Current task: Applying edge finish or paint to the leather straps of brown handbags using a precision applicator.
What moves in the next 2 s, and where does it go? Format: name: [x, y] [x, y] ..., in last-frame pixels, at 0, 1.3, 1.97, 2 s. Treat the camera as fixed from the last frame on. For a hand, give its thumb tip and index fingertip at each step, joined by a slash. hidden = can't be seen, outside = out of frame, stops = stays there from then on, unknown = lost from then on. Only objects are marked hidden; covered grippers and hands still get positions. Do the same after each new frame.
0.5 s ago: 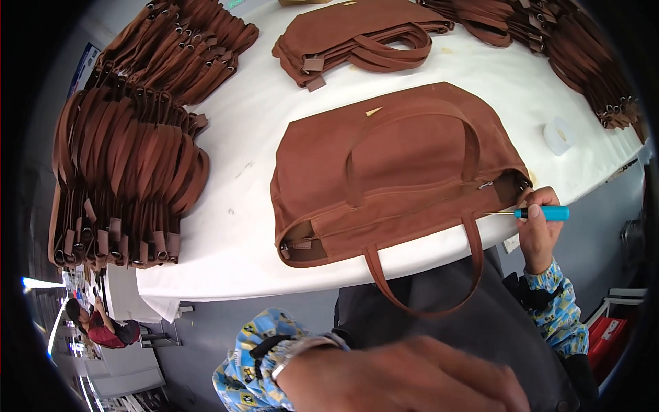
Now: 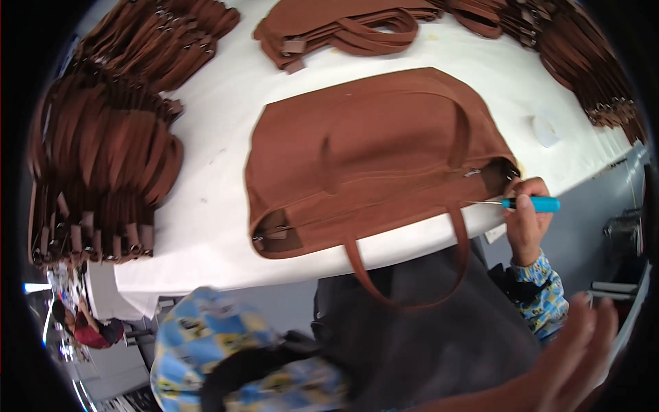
brown leather handbag: [376, 160] [362, 162] [385, 173] [384, 173]
teal-handled precision applicator: [522, 204] [526, 197] [458, 214] [457, 213]
left hand: [326, 361]/[320, 336] [302, 234]/[290, 223] [350, 221]/[345, 216] [349, 221]/[345, 215]
right hand: [522, 193]/[520, 194] [510, 198]/[505, 198] [452, 226]/[446, 211] [453, 223]/[447, 209]

